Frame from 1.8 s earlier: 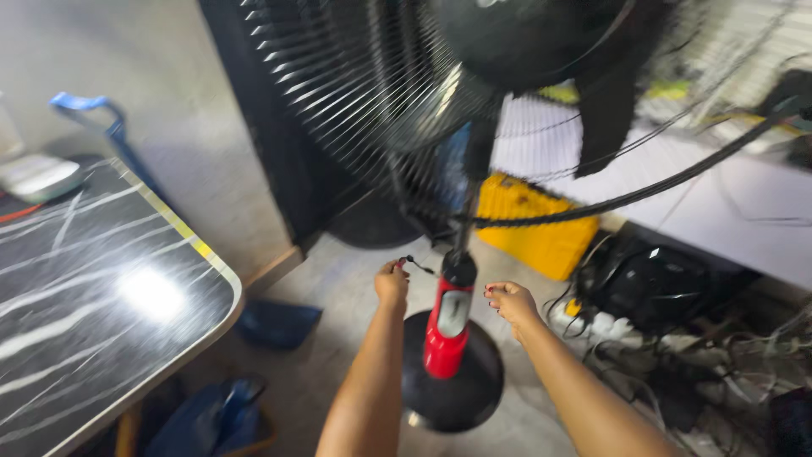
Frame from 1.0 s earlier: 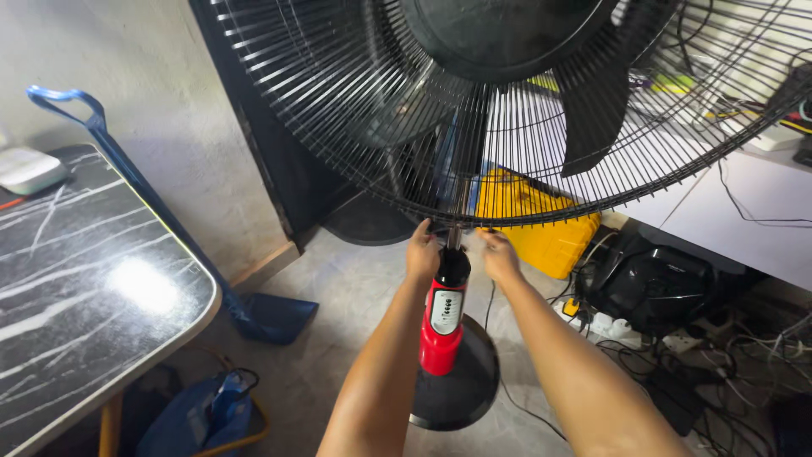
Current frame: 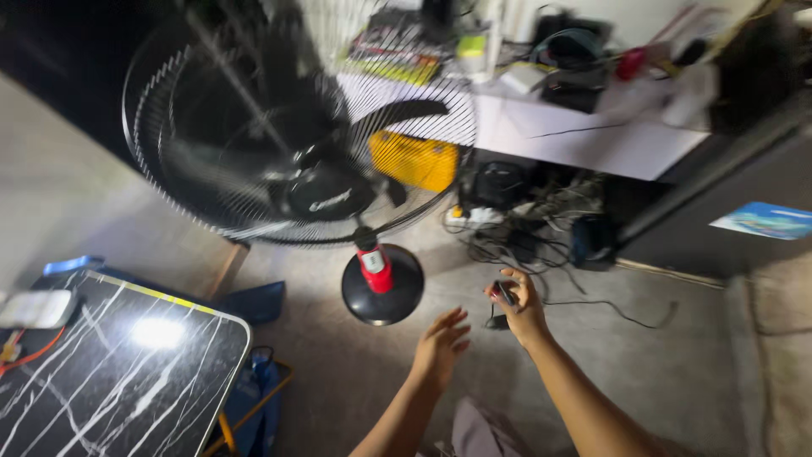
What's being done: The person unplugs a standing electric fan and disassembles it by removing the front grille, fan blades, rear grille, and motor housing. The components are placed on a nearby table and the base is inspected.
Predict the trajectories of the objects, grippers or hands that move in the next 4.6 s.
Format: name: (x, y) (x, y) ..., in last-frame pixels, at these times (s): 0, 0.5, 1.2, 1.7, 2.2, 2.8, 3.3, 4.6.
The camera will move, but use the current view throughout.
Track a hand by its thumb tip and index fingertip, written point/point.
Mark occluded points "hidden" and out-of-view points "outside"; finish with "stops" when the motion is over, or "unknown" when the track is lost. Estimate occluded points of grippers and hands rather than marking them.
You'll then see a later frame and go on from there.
black power cord with adapter: (500, 317) (560, 302) (544, 268) (540, 293) stops
round black wire front fan grille: (317, 171) (317, 171) (317, 171) (317, 171) (317, 171) (317, 171) (317, 171) (336, 196)
left hand: (453, 327)/(457, 307) (484, 337)/(495, 325) (557, 235)/(561, 229) (554, 221)/(559, 214) (541, 226)/(545, 214) (391, 378)/(394, 356) (279, 407)/(297, 394) (169, 231)/(192, 226)
right hand: (495, 290)/(501, 276) (610, 282)/(606, 276) (641, 164)/(642, 158) (611, 204)/(610, 189) (582, 229)/(569, 231) (468, 295)/(460, 296) (470, 223)/(467, 225) (503, 160)/(494, 152)

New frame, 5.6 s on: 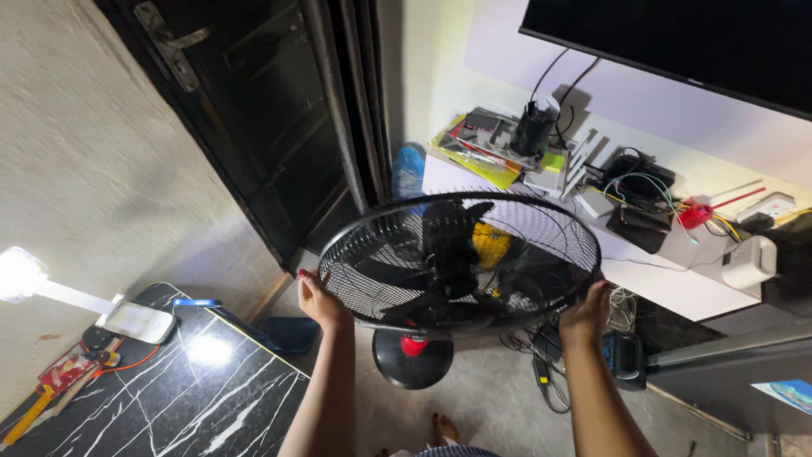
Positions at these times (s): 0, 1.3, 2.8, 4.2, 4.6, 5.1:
round black wire front fan grille: (457, 279) (474, 285) (481, 274) (480, 270) (476, 268) (476, 275)
left hand: (299, 269)/(319, 269) (398, 258)/(372, 219) (353, 283)/(334, 271) (358, 293)/(322, 278) (367, 291)/(323, 283) (393, 265)/(367, 248)
right hand: (605, 278)/(594, 263) (541, 293)/(514, 272) (540, 285)/(510, 268) (543, 302)/(515, 298) (538, 300)/(512, 291) (536, 300)/(509, 293)

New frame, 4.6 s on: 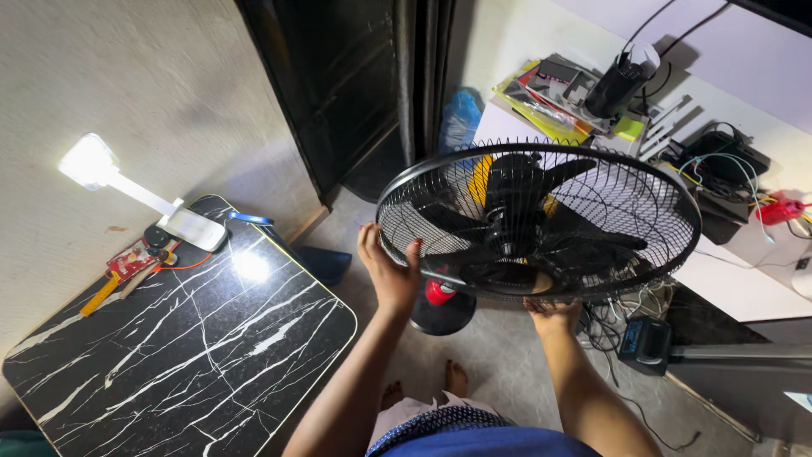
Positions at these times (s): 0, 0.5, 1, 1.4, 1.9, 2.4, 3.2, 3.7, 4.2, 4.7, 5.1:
round black wire front fan grille: (527, 241) (529, 248) (522, 247) (533, 256) (506, 296) (466, 325) (354, 371) (264, 377) (248, 366) (242, 368) (221, 381)
left hand: (418, 241)/(376, 225) (457, 219)/(435, 196) (431, 188)/(443, 189) (458, 239)/(456, 236) (387, 268)/(396, 279) (330, 295)/(337, 311) (221, 448)/(237, 440) outside outside outside outside
right hand: (577, 285)/(551, 272) (577, 286)/(549, 273) (571, 289)/(543, 278) (575, 279)/(549, 258) (570, 303)/(549, 290) (554, 293)/(533, 285) (455, 281)/(434, 269) (342, 292)/(336, 286) (336, 282)/(335, 278) (333, 279)/(338, 273) (318, 267)/(325, 270)

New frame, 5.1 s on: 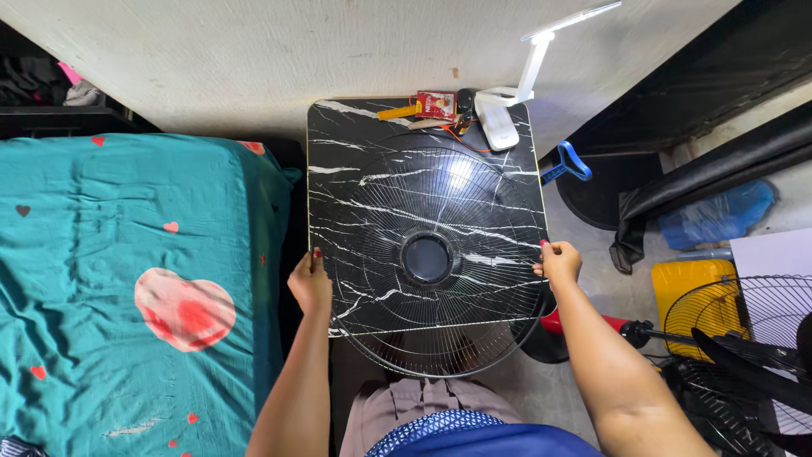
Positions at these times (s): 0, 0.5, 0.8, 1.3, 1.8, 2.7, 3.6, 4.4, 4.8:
black five-blade fan propeller: (774, 372) (774, 372) (774, 372) (774, 372) (774, 372) (774, 372) (774, 372) (774, 372) (787, 351)
left hand: (318, 252)/(320, 254) (307, 258)/(306, 258) (325, 259)/(313, 246) (317, 240)/(312, 222) (324, 251)/(311, 233) (462, 316)/(461, 299) (662, 442)/(656, 438) (736, 361)/(732, 381) (796, 368)/(777, 385)
right hand: (543, 243)/(544, 249) (549, 241)/(550, 245) (559, 243)/(560, 246) (534, 256)/(535, 259) (519, 288)/(547, 272) (550, 336)/(548, 326) outside outside outside

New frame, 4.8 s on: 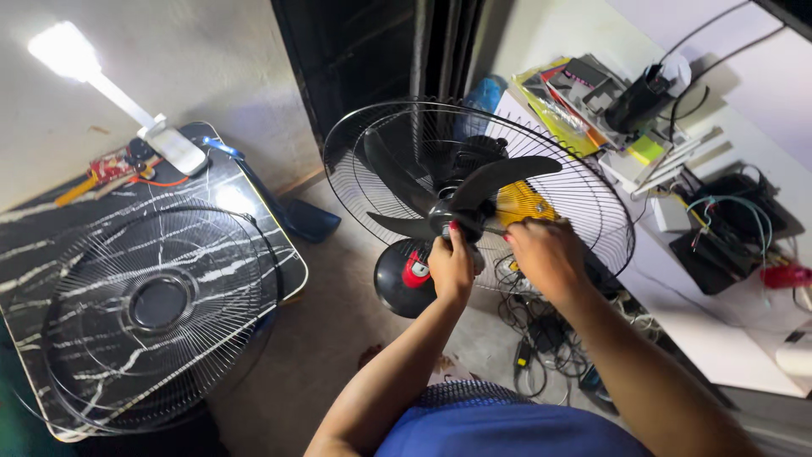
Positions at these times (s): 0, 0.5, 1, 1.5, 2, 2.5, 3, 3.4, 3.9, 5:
small round black blade cap nut: (452, 230) (446, 227) (449, 232) (451, 235) (454, 235) (456, 232) (455, 234) (459, 240) stops
left hand: (451, 226)/(460, 246) (450, 222)/(440, 234) (444, 231)/(446, 243) (447, 235)/(451, 245) (453, 229)/(452, 241) (457, 231)/(453, 237) (455, 227)/(458, 242) (465, 236)/(446, 241) (469, 244)/(443, 246) (459, 239)/(446, 247)
right hand: (508, 237)/(517, 237) (506, 237)/(503, 228) (506, 235)/(507, 229) (507, 235)/(507, 227) stops

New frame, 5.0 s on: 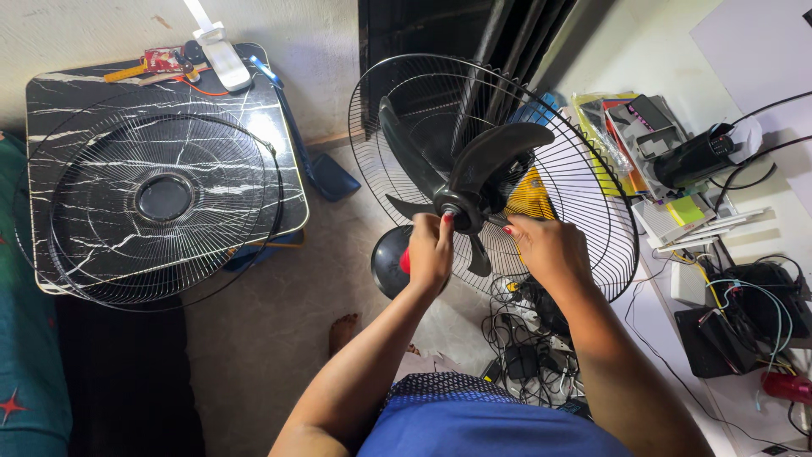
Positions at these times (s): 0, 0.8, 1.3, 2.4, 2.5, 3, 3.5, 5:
black five-blade fan propeller: (458, 206) (457, 205) (455, 214) (344, 262) (317, 266) (198, 243) (149, 210) (146, 167)
small round black blade cap nut: (449, 215) (441, 216) (413, 264) (289, 293) (255, 297) (104, 341) (70, 317) (124, 220)
left hand: (453, 216)/(438, 221) (441, 218)/(432, 214) (406, 270)/(403, 269) (272, 302)/(284, 292) (236, 307)/(251, 294) (79, 349)/(99, 342) (46, 328)/(74, 317) (110, 218)/(122, 212)
right hand: (508, 229)/(510, 216) (509, 229)/(511, 217) (512, 235)/(510, 221) (394, 290)/(381, 268) (370, 298)/(358, 271) (249, 300)/(225, 274) (203, 253)/(175, 243) (177, 216)/(168, 194)

